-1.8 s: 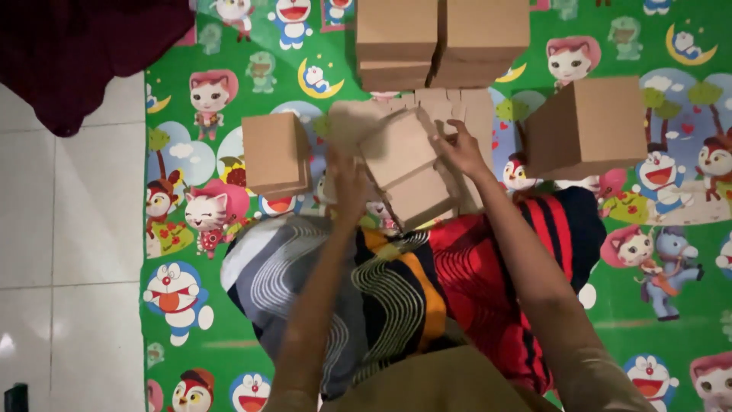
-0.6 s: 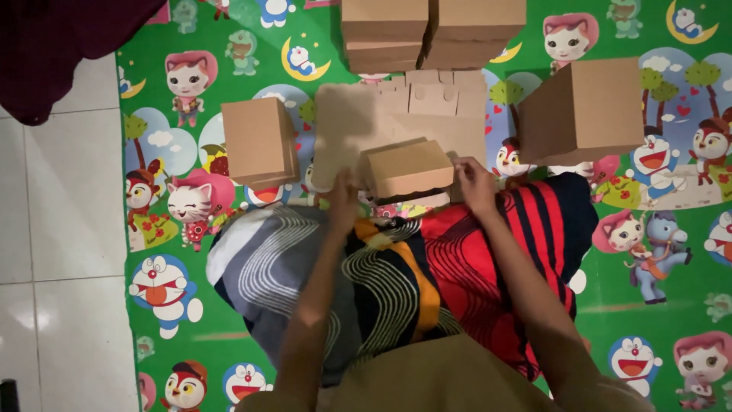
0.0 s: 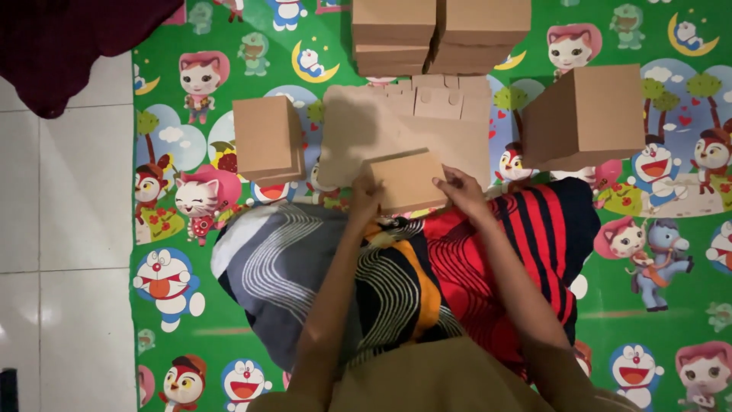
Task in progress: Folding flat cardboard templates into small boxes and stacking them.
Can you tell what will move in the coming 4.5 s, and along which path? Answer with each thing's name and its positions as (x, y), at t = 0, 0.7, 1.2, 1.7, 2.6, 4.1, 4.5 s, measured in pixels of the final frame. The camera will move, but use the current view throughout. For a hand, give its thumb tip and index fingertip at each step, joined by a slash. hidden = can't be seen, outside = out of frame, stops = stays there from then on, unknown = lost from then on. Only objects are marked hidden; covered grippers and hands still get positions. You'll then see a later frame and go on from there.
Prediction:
small brown cardboard box: (408, 182) (406, 187) (407, 191) (396, 208) (256, 134) (262, 132) (262, 132)
left hand: (384, 183)/(364, 175) (377, 196)/(374, 190) (381, 195)/(369, 177) (377, 207)/(354, 187) (248, 149)/(222, 157) (225, 201)/(227, 194) (379, 212)/(385, 191)
right hand: (431, 181)/(440, 168) (429, 193)/(439, 182) (430, 197)/(438, 174) (430, 205)/(434, 186) (393, 222)/(388, 209) (350, 165)/(353, 148) (471, 185)/(487, 179)

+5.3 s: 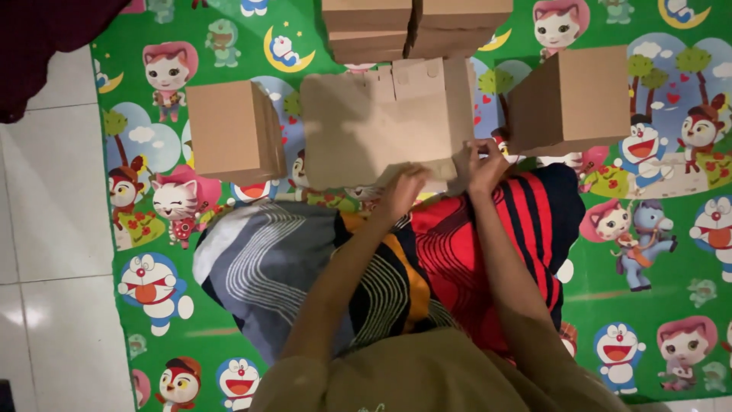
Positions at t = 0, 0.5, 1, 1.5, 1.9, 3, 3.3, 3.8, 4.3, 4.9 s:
die-cut cardboard box template: (390, 128) (398, 124) (389, 126) (379, 124) (388, 124) (400, 142) (400, 125) (403, 110) stops
left hand: (428, 181)/(429, 169) (428, 183)/(416, 150) (416, 183)/(417, 153) (406, 157)/(409, 152) (398, 174)/(401, 166) (438, 187)/(433, 169) (437, 191)/(438, 174) (419, 158)/(418, 135) (414, 177)/(401, 141) (463, 180)/(467, 157)
right hand: (471, 142)/(474, 144) (473, 126)/(478, 120) (448, 138)/(448, 127) (422, 176)/(427, 152) (443, 179)/(435, 164) (446, 163)/(449, 141) (437, 146)/(434, 130) (458, 127)/(470, 139) (460, 157)/(476, 120) (477, 146)/(469, 135)

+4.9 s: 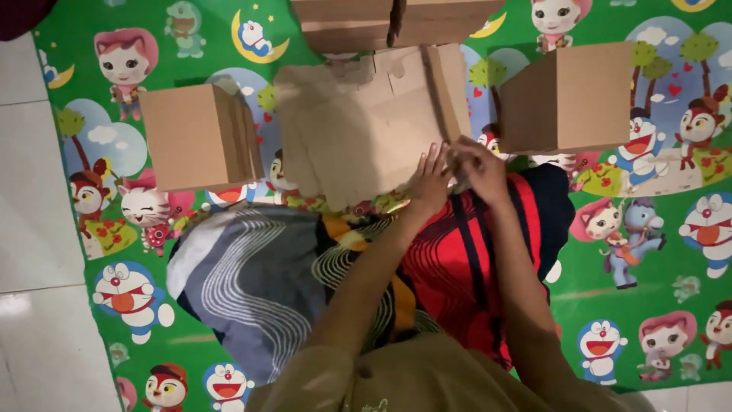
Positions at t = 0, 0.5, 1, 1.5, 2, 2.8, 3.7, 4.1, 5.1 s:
die-cut cardboard box template: (383, 132) (381, 135) (363, 151) (362, 145) (355, 151) (359, 144) (379, 134) (380, 133) (392, 124)
left hand: (450, 186)/(454, 161) (360, 176)/(353, 158) (353, 199)/(322, 172) (373, 163)/(362, 129) (372, 172)/(349, 113) (346, 197)/(327, 181) (339, 178)/(328, 150) (337, 143)/(315, 122) (384, 156)/(357, 114)
right hand: (465, 159)/(457, 146) (436, 163)/(453, 127) (383, 186)/(377, 152) (377, 204)/(375, 171) (364, 140)/(365, 92) (382, 159)/(389, 156) (428, 152)/(434, 124) (425, 153)/(432, 116) (423, 143)/(431, 108)

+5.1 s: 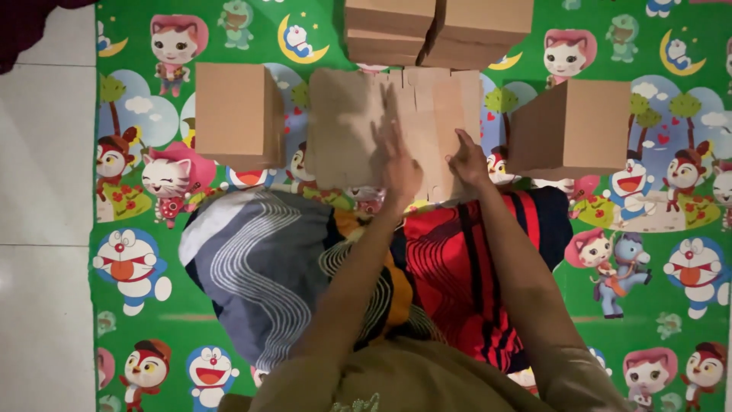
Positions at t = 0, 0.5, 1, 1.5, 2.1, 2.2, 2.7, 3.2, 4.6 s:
die-cut cardboard box template: (421, 137) (426, 138) (427, 139) (427, 148) (435, 134) (436, 137) (401, 144) (397, 137) (393, 137)
left hand: (412, 163)/(395, 121) (444, 153)/(428, 121) (420, 188)/(424, 131) (420, 192)/(423, 130) (430, 177)/(435, 159) (406, 181)/(411, 158) (344, 187)/(334, 163) (409, 200)/(419, 185) (427, 207)/(426, 162)
right hand: (444, 160)/(454, 129) (446, 160)/(455, 124) (439, 173)/(453, 127) (446, 162)/(458, 130) (437, 183)/(469, 156) (436, 189)/(472, 158) (458, 189)/(471, 171) (443, 201)/(451, 178) (436, 172)/(436, 170)

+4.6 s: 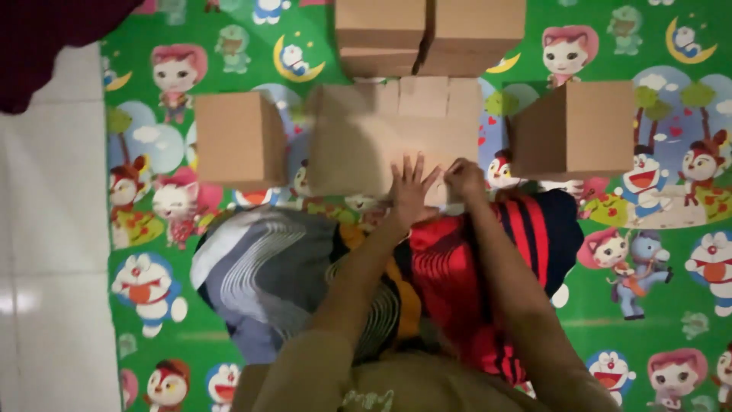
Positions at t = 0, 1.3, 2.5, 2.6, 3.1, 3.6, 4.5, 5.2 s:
die-cut cardboard box template: (400, 142) (399, 137) (401, 135) (406, 132) (404, 151) (408, 135) (407, 134) (416, 150)
left hand: (438, 213)/(436, 168) (372, 173)/(364, 167) (397, 210)/(385, 173) (403, 186)/(393, 152) (426, 150)/(432, 97) (431, 144)/(439, 129) (425, 157)/(439, 117) (365, 156)/(348, 118)
right hand: (446, 176)/(447, 174) (396, 181)/(408, 176) (398, 186)/(407, 181) (427, 162)/(430, 153) (463, 161)/(463, 103) (465, 148)/(460, 122) (451, 145)/(462, 134) (417, 146)/(401, 101)

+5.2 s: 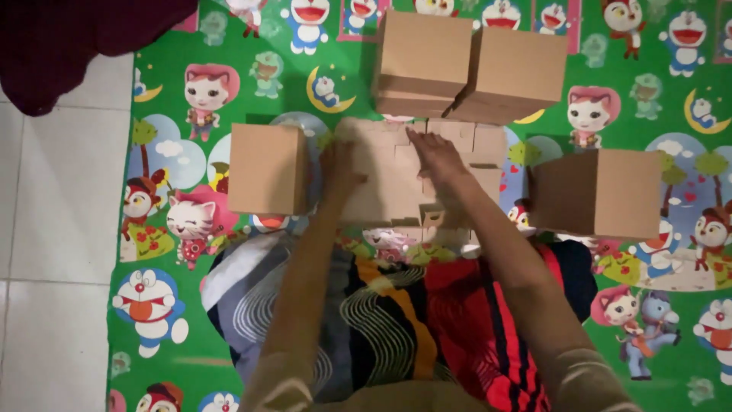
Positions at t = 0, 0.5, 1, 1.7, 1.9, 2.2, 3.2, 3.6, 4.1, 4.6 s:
die-cut cardboard box template: (419, 181) (414, 177) (414, 182) (416, 178) (409, 169) (397, 182) (401, 207) (398, 208) (400, 210) (405, 195)
left hand: (366, 182)/(354, 144) (381, 195)/(377, 159) (392, 208)/(368, 158) (483, 181)/(484, 163) (506, 208)/(505, 206) (488, 208)/(486, 214) (434, 235)/(427, 225) (433, 232)/(423, 219) (432, 237)/(424, 221) (467, 224)/(474, 219)
right hand: (420, 177)/(408, 133) (413, 181)/(398, 154) (396, 180)/(391, 162) (456, 205)/(469, 214) (465, 196)/(477, 197) (462, 208)/(477, 198) (441, 233)/(443, 231) (435, 234)/(437, 231) (434, 240)/(441, 238) (469, 239)/(477, 216)

